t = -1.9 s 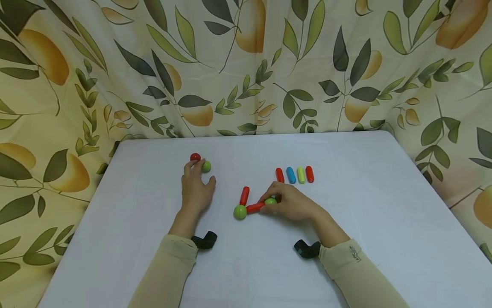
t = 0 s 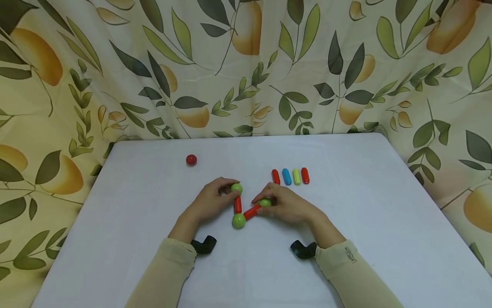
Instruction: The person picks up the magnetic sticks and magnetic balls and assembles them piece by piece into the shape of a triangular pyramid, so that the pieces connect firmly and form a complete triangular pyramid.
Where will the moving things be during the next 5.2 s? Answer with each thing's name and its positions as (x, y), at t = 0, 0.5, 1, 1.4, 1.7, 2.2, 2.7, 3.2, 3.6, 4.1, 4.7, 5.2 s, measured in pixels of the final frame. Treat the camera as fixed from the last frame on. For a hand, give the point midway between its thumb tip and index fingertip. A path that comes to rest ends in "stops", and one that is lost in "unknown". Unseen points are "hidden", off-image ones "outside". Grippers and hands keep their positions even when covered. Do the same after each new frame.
green magnetic ball: (237, 188) (242, 188) (242, 186) (243, 185) (243, 184) (243, 183) (244, 183) stops
red magnetic stick: (305, 175) (305, 175) (305, 175) (305, 175) (305, 175) (303, 175) (305, 174) (306, 169) (306, 167) (295, 168) (276, 177) (270, 180)
right hand: (264, 208) (266, 208) (280, 185) (300, 167) (314, 165) (313, 170) (316, 173) (316, 170) (314, 169) (304, 169) (287, 179) (280, 182)

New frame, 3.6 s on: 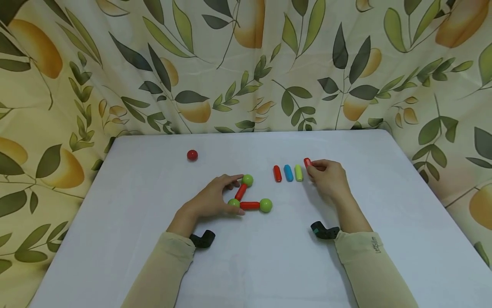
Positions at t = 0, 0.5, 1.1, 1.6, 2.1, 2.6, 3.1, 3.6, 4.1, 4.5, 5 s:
red magnetic stick: (308, 163) (297, 165) (278, 173) (272, 177) (264, 184) (263, 187) (260, 188) stops
right hand: (317, 166) (307, 166) (289, 176) (282, 179) (272, 185) (270, 186) (269, 188) (268, 190) (266, 190) (266, 190) (271, 185)

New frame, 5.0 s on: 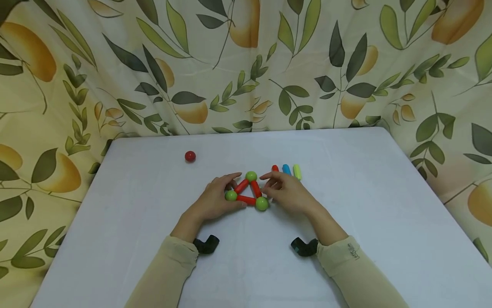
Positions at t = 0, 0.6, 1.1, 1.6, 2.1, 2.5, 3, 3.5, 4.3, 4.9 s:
yellow-green magnetic stick: (297, 171) (297, 171) (296, 171) (300, 172) (303, 173) (304, 169) (299, 163) (290, 163) (273, 169) (262, 176)
right hand: (270, 185) (304, 164) (307, 168) (310, 171) (312, 173) (314, 167) (307, 163) (297, 163) (278, 170) (269, 176)

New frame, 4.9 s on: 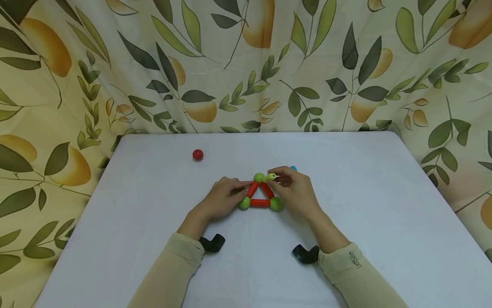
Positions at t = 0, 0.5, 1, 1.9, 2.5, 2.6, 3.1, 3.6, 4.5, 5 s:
blue magnetic stick: (293, 169) (293, 169) (293, 169) (293, 169) (295, 173) (295, 174) (301, 177) (298, 172) (288, 176) (279, 180)
left hand: (259, 188) (261, 190) (261, 190) (261, 193) (259, 204) stops
right hand: (277, 178) (275, 178) (271, 179) (298, 166) (301, 173) (300, 173) (307, 176) (308, 171) (295, 172) (289, 178)

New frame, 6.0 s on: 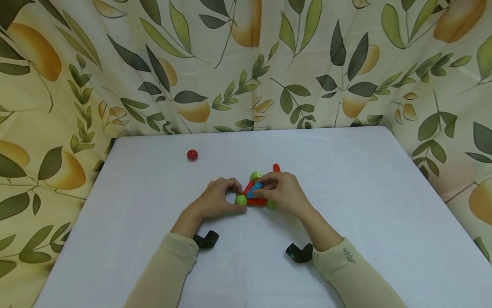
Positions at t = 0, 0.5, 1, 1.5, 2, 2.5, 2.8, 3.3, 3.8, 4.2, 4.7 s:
red magnetic stick: (276, 168) (276, 168) (276, 168) (276, 168) (276, 168) (276, 168) (276, 168) (276, 168) (277, 172) (278, 170) (284, 174)
right hand: (262, 190) (259, 190) (259, 190) (258, 191) (258, 189) (263, 185) (268, 180) (291, 161) (285, 171) (286, 175) (292, 179)

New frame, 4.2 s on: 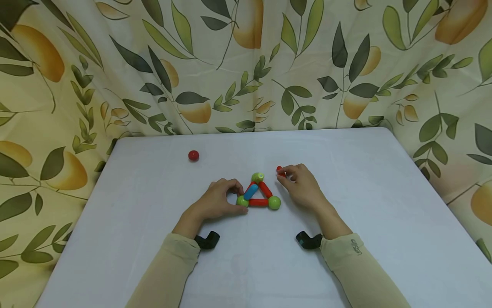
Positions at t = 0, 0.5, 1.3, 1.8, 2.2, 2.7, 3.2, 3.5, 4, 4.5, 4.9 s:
red magnetic stick: (280, 171) (285, 175) (279, 175) (277, 178) (275, 181) (271, 186) (268, 189) stops
right hand: (287, 176) (294, 180) (287, 177) (285, 179) (283, 182) (279, 188) (276, 191) (275, 192) (279, 196) stops

